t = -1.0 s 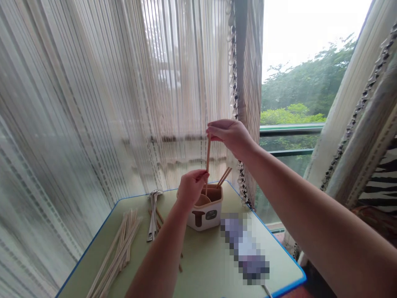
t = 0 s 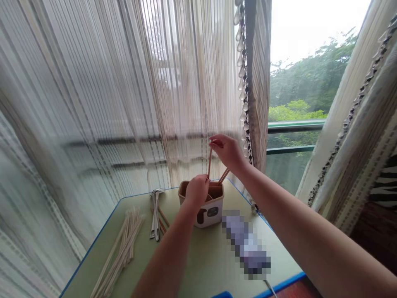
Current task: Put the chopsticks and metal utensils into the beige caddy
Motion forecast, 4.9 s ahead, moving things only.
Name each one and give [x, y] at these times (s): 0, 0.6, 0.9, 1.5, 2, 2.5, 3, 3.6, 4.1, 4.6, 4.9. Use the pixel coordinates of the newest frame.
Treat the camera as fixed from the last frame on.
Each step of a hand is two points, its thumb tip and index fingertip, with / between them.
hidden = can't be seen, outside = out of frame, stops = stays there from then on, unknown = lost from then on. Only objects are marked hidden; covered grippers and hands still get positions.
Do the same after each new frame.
brown wooden chopstick: [209, 168] [212, 179] [213, 180] [217, 180] [220, 176] [219, 176] [198, 183] stops
left hand: [209, 179]/[209, 181] [215, 187]/[211, 188] [213, 187]/[212, 188] [211, 188]/[215, 183] [213, 188]/[217, 183] [213, 188]/[216, 186] [212, 186]/[212, 185] [197, 174]/[197, 166] [151, 227]/[152, 219] [151, 230]/[152, 222] [152, 230]/[155, 224]
right hand: [210, 144]/[208, 140] [216, 162]/[215, 159] [219, 164]/[217, 162] [225, 166]/[228, 160] [218, 168]/[216, 171] [216, 172]/[215, 174] [224, 181]/[224, 177] [237, 202]/[234, 198] [182, 246]/[178, 239] [187, 249]/[185, 250] [186, 251]/[189, 249]

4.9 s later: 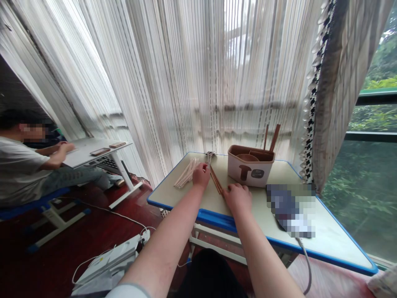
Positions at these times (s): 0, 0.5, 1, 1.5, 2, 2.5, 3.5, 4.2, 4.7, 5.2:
brown wooden chopstick: [218, 180] [221, 179] [229, 176] [210, 171] [215, 169] [217, 168] [219, 168] [221, 167] [217, 171] [222, 188]
left hand: [207, 168]/[208, 166] [208, 169]/[209, 166] [207, 164]/[209, 167] [210, 165]/[212, 165] [211, 163]/[213, 164] [218, 167]/[218, 168] [219, 168]/[219, 165] [223, 165]/[223, 164] [218, 164]/[219, 164] [220, 167]/[222, 169]
right hand: [227, 187]/[229, 190] [236, 189]/[234, 192] [247, 183]/[244, 185] [236, 181]/[233, 184] [232, 185]/[230, 187] [225, 190]/[223, 191] [222, 193]/[220, 196] [223, 190]/[222, 198] [223, 190]/[221, 195] [224, 189]/[221, 194]

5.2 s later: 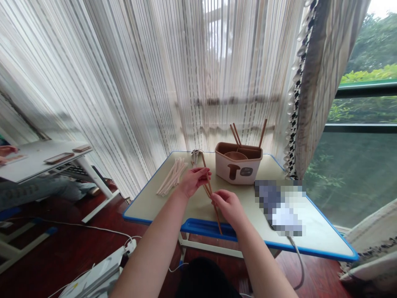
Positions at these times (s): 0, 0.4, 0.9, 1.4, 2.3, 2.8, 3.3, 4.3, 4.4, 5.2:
brown wooden chopstick: [212, 193] [211, 196] [219, 190] [257, 160] [250, 126] [251, 111] [246, 114] [243, 125] [244, 125] [243, 130]
left hand: [208, 170]/[210, 170] [211, 172]/[212, 172] [217, 168]/[217, 168] [259, 143]/[258, 143] [252, 116]/[248, 117] [257, 114]/[252, 112] [249, 116]/[247, 114] [246, 122]/[244, 121] stops
right hand: [213, 194]/[210, 200] [212, 193]/[211, 200] [219, 194]/[217, 200] [257, 170]/[253, 175] [251, 132]/[250, 139] [253, 127]/[251, 132] [249, 126]/[245, 131] [248, 136]/[248, 141] [247, 137]/[247, 141] [245, 136]/[243, 140]

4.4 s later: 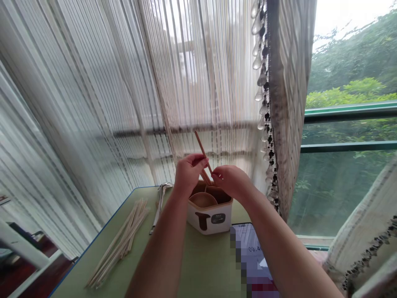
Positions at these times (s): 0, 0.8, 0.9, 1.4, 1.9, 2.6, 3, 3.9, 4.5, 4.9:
brown wooden chopstick: [207, 161] [208, 167] [207, 167] [209, 169] [208, 174] stops
left hand: [209, 160]/[207, 157] [209, 160]/[207, 158] [208, 159]/[205, 158] [205, 157]/[204, 156] [206, 160]/[205, 160] [204, 160]/[203, 163] [199, 159]/[197, 162] [203, 165]/[202, 162] [203, 169]/[203, 165] [203, 169]/[203, 165]
right hand: [214, 174]/[214, 179] [212, 173]/[210, 177] [212, 174]/[210, 178] [211, 175]/[208, 176] [209, 174]/[207, 176] [210, 175]/[207, 176] [210, 175]/[208, 177] [210, 175]/[207, 177] [208, 180]/[206, 179] [208, 181]/[207, 180]

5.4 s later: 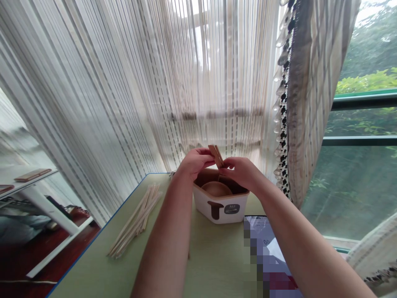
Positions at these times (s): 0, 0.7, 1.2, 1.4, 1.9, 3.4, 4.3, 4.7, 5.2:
brown wooden chopstick: hidden hidden hidden hidden hidden [177, 218] [183, 210] [176, 204] [178, 222]
left hand: [217, 159]/[217, 153] [223, 157]/[221, 153] [221, 154]/[217, 148] [211, 144]/[206, 140] [190, 157]/[187, 149] [170, 205]/[173, 201] [163, 193]/[165, 193] [158, 191]/[161, 190] [167, 194]/[170, 192]
right hand: [221, 170]/[220, 169] [219, 169]/[217, 167] [219, 168]/[219, 162] [219, 164]/[219, 155] [221, 150]/[222, 147] [182, 226]/[182, 222] [189, 222]/[192, 227] [185, 218]/[185, 219] [176, 219]/[175, 222]

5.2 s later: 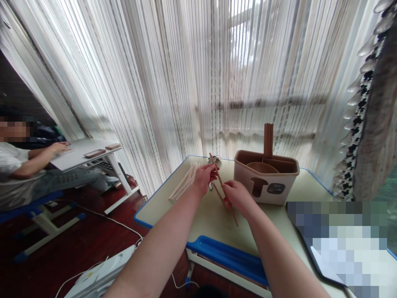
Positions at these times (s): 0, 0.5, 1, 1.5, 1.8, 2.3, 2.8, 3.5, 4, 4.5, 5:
brown wooden chopstick: [224, 189] [221, 176] [218, 172] [217, 168] [218, 168] [232, 155] [302, 108] [289, 121] [283, 114] [279, 126] [276, 129]
left hand: [216, 165]/[218, 165] [216, 164]/[217, 163] [215, 163]/[216, 161] [217, 164]/[218, 162] [219, 165]/[220, 163] [236, 153]/[236, 151] [316, 108]/[309, 106] [296, 123]/[293, 122] [291, 121]/[290, 119] [288, 128]/[285, 127] [282, 129]/[280, 129]
right hand: [223, 185]/[220, 189] [222, 183]/[220, 185] [219, 183]/[218, 186] [218, 184]/[217, 189] [219, 182]/[218, 183] [233, 176]/[229, 178] [294, 143]/[287, 146] [284, 145]/[283, 152] [283, 141]/[278, 144] [281, 150]/[280, 157] [279, 148]/[275, 153]

